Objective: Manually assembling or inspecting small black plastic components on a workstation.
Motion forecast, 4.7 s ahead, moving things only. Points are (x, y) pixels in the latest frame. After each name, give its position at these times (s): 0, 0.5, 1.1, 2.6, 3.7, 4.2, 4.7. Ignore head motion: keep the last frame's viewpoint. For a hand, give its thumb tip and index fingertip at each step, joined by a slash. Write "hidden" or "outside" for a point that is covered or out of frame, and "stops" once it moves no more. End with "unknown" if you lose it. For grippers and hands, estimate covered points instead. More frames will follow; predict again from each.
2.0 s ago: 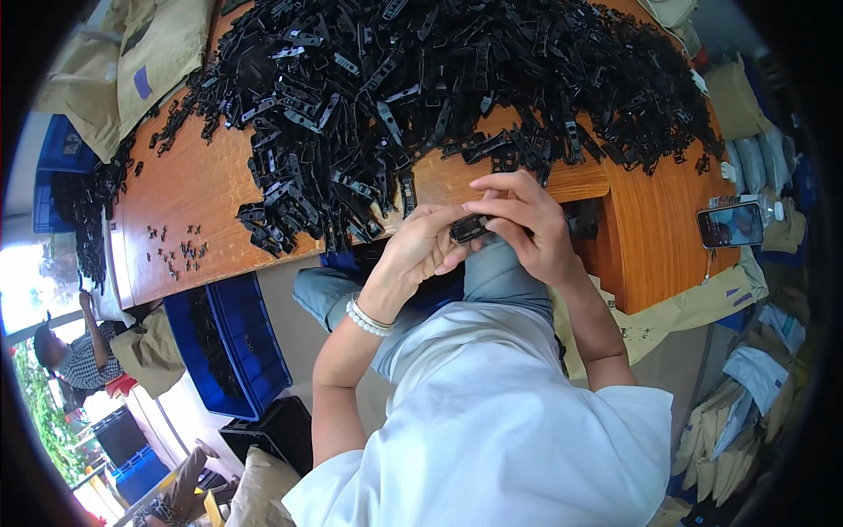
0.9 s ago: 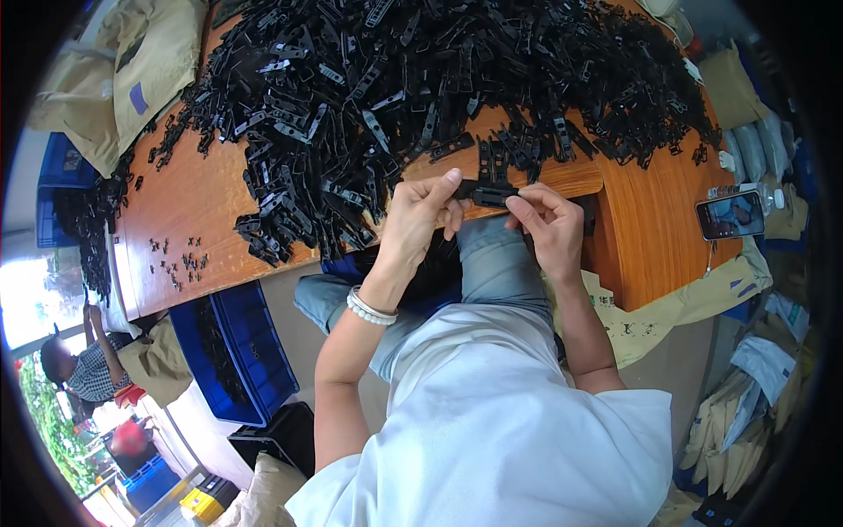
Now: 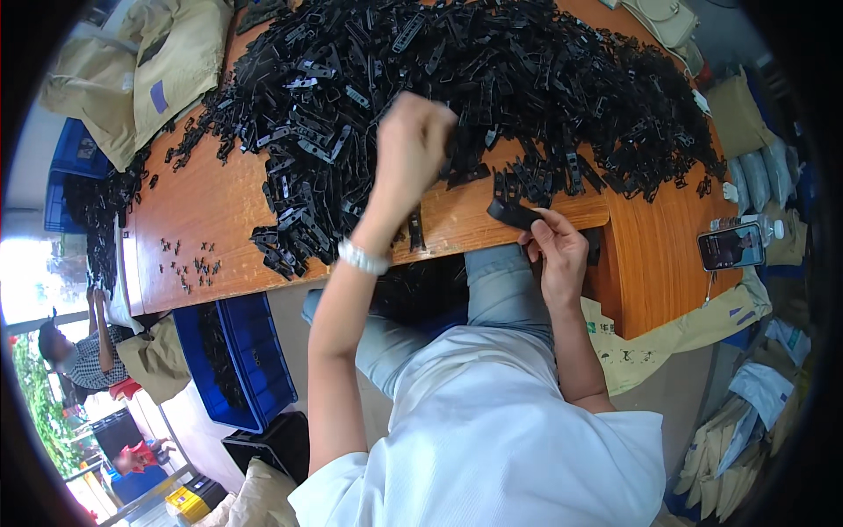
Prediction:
black plastic latch frame: (516, 215) (499, 219) (475, 214) hidden hidden hidden hidden
black plastic slotted lever: (503, 211) (486, 214) (460, 219) hidden hidden hidden hidden
black plastic latch frame: hidden hidden hidden hidden (376, 193) (387, 204) (406, 213)
small black plastic clip: hidden hidden hidden hidden hidden (600, 155) (577, 134)
left hand: (453, 125)/(447, 122) (380, 79)/(373, 81) (449, 230)/(455, 197) (285, 109)/(286, 104) (392, 200)/(383, 176) (408, 212)/(392, 188) (417, 220)/(406, 197)
right hand: (533, 219)/(524, 211) (518, 224)/(511, 214) (500, 214)/(497, 198) (487, 276)/(476, 270) (606, 186)/(614, 182) (595, 158)/(602, 155) (576, 138)/(577, 134)

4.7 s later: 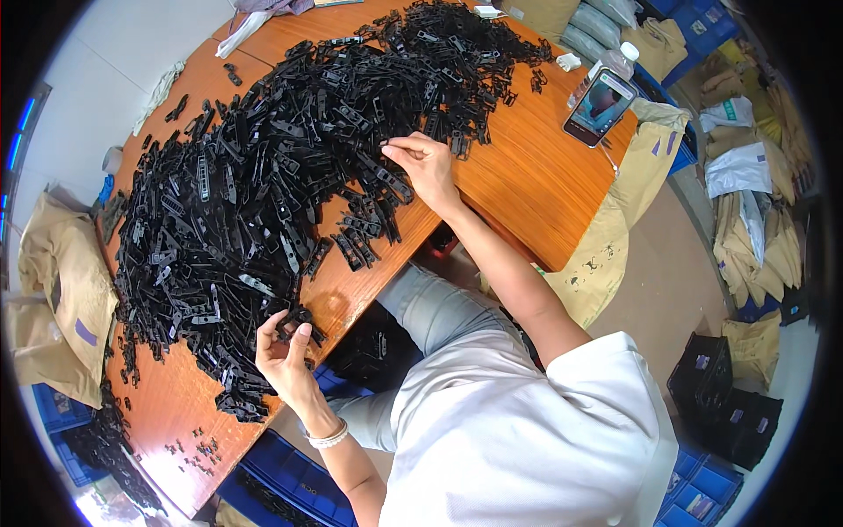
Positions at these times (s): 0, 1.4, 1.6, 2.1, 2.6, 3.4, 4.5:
black plastic latch frame: (292, 324) (335, 298) (345, 303) (359, 291) (381, 244) (354, 290) (368, 264)
small black plastic clip: (386, 145) (369, 227) (348, 280) hidden hidden hidden hidden
black plastic slotted lever: (317, 258) (317, 258) (317, 258) (317, 258) (324, 263) (340, 301) (353, 273)
left hand: (304, 323)/(284, 312) (310, 306)/(325, 272) (318, 302)/(344, 273) (338, 288)/(349, 275) (330, 273)/(325, 268) (364, 287)/(364, 285) (244, 228)/(237, 236)
right hand: (387, 149)/(387, 145) (386, 227)/(376, 228) (373, 272)/(359, 282) (381, 304)/(371, 289) (397, 242)/(395, 242) (372, 291)/(377, 285) (383, 259)/(373, 247)

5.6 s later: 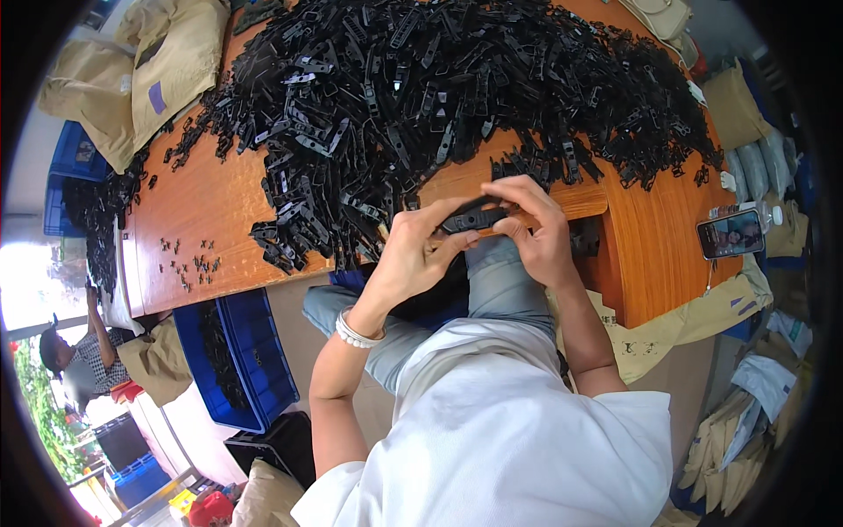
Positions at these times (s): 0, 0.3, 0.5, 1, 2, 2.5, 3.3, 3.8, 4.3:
black plastic latch frame: (474, 220) (472, 231) (449, 283) hidden hidden hidden hidden hidden hidden
black plastic slotted lever: (460, 224) (457, 236) (443, 291) hidden hidden hidden hidden hidden hidden
black plastic cover plate: (469, 207) (468, 221) (445, 278) hidden hidden hidden hidden hidden hidden
black plastic latch frame: hidden hidden hidden hidden (442, 193) (484, 211) (471, 225) (468, 235) (483, 228)
small black plastic clip: hidden hidden hidden hidden (586, 148) (515, 194) (507, 220) (481, 237) hidden
left hand: (471, 233)/(471, 201) (467, 248)/(469, 218) (378, 187)/(376, 181) (281, 128)/(279, 123) (441, 210)/(439, 177) (483, 229)/(480, 194) (470, 243)/(465, 207) (469, 250)/(465, 220) (338, 239)/(333, 238)
right hand: (492, 220)/(488, 189) (493, 228)/(484, 205) (475, 270)/(457, 264) (483, 276)/(470, 271) (585, 150)/(587, 136) (521, 202)/(518, 174) (499, 236)/(501, 212) (492, 249)/(489, 232) (499, 228)/(492, 228)

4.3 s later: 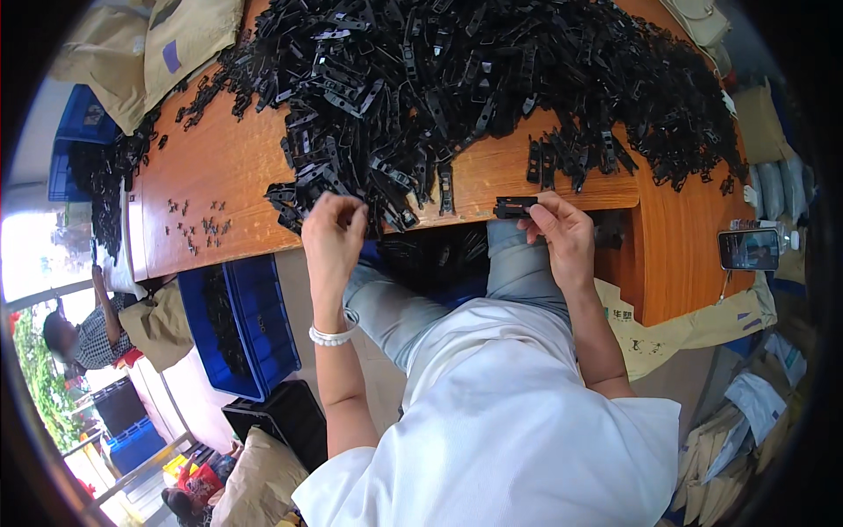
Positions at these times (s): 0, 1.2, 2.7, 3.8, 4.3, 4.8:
black plastic latch frame: (516, 207) (466, 232) (513, 237) (509, 214) (510, 209) (499, 224)
black plastic slotted lever: hidden (445, 234) (498, 236) (494, 220) (495, 212) (486, 228)
black plastic cover plate: hidden hidden hidden (521, 182) (502, 190) (492, 214)
left hand: (360, 206)/(356, 204) (474, 233)/(473, 237) (468, 78)/(468, 69) (505, 184)/(514, 178) (502, 228)/(497, 195) (489, 247)/(489, 212)
right hand: (533, 208)/(526, 208) (489, 236)/(491, 221) (531, 240)/(524, 231) (534, 213)/(530, 194) (529, 213)/(532, 192) (516, 225)/(512, 197)

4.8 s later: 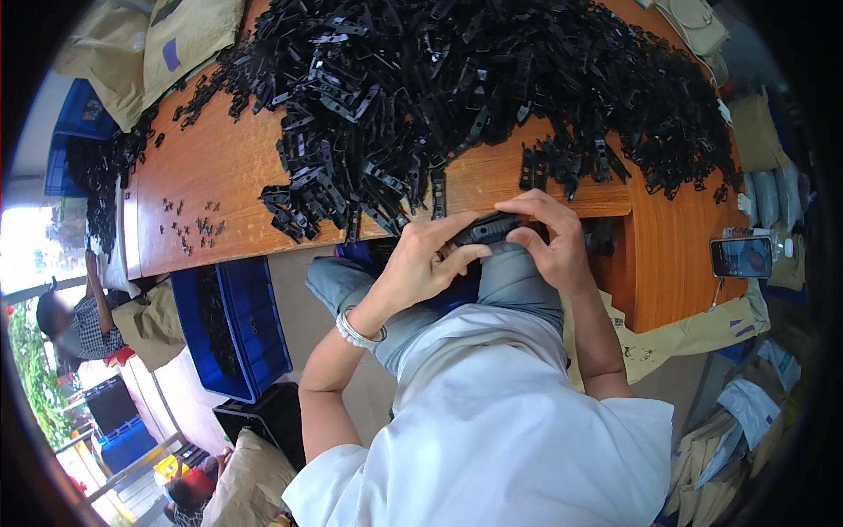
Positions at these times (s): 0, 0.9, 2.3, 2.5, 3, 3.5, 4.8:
black plastic latch frame: hidden hidden (437, 178) (448, 186) (445, 192) (455, 196) (533, 235)
small black plastic clip: hidden hidden (656, 179) (653, 177) (653, 189) (662, 181) (546, 233)
left hand: (480, 253)/(482, 218) (307, 94)/(309, 88) (450, 191)/(437, 163) (458, 201)/(448, 173) (453, 206)/(444, 180) (460, 208)/(454, 182) (525, 253)/(528, 219)
right hand: (508, 232)/(505, 204) (500, 265)/(488, 254) (651, 178)/(661, 178) (646, 177)/(656, 178) (646, 188)/(660, 191) (657, 181)/(663, 174) (548, 249)/(545, 238)

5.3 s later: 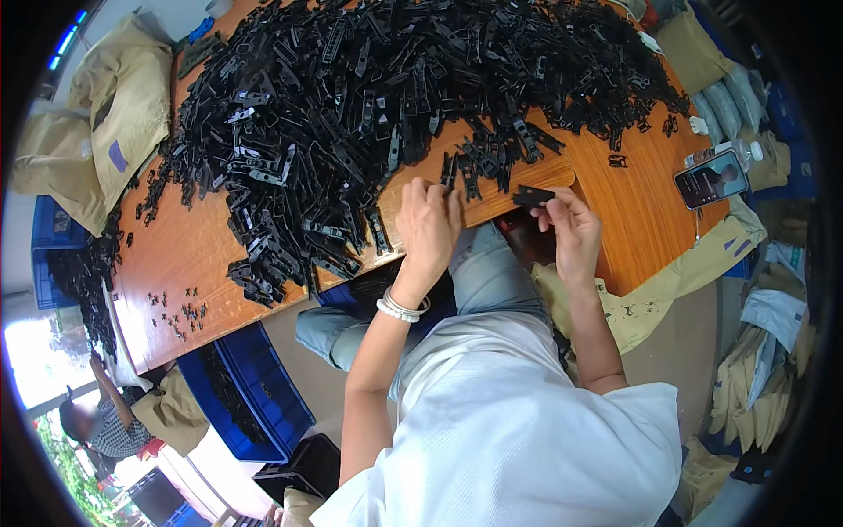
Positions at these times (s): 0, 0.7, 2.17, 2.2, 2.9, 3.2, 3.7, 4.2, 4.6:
black plastic latch frame: (533, 198) (468, 219) (458, 229) (455, 228) (435, 229) (435, 242) (443, 252) hidden hidden
black plastic slotted lever: (448, 171) (451, 222) (442, 232) (438, 233) (418, 237) (418, 249) (428, 261) hidden hidden
black plastic cover plate: hidden hidden (312, 122) (312, 133) (422, 205) (423, 223) (436, 246) hidden hidden
left hand: (455, 194)/(443, 192) (461, 221)/(466, 236) (303, 142)/(294, 124) (313, 150)/(302, 128) (405, 227)/(417, 224) (431, 260)/(418, 225) (442, 277)/(436, 248) (310, 261)/(308, 257) (231, 194)/(230, 191)
right hand: (548, 199)/(541, 198) (489, 223)/(492, 223) (478, 224)/(471, 218) (475, 221)/(468, 216) (458, 226)/(453, 203) (452, 242)/(447, 202) (455, 246)/(446, 226) (454, 272)/(440, 269) (460, 274)/(449, 273)

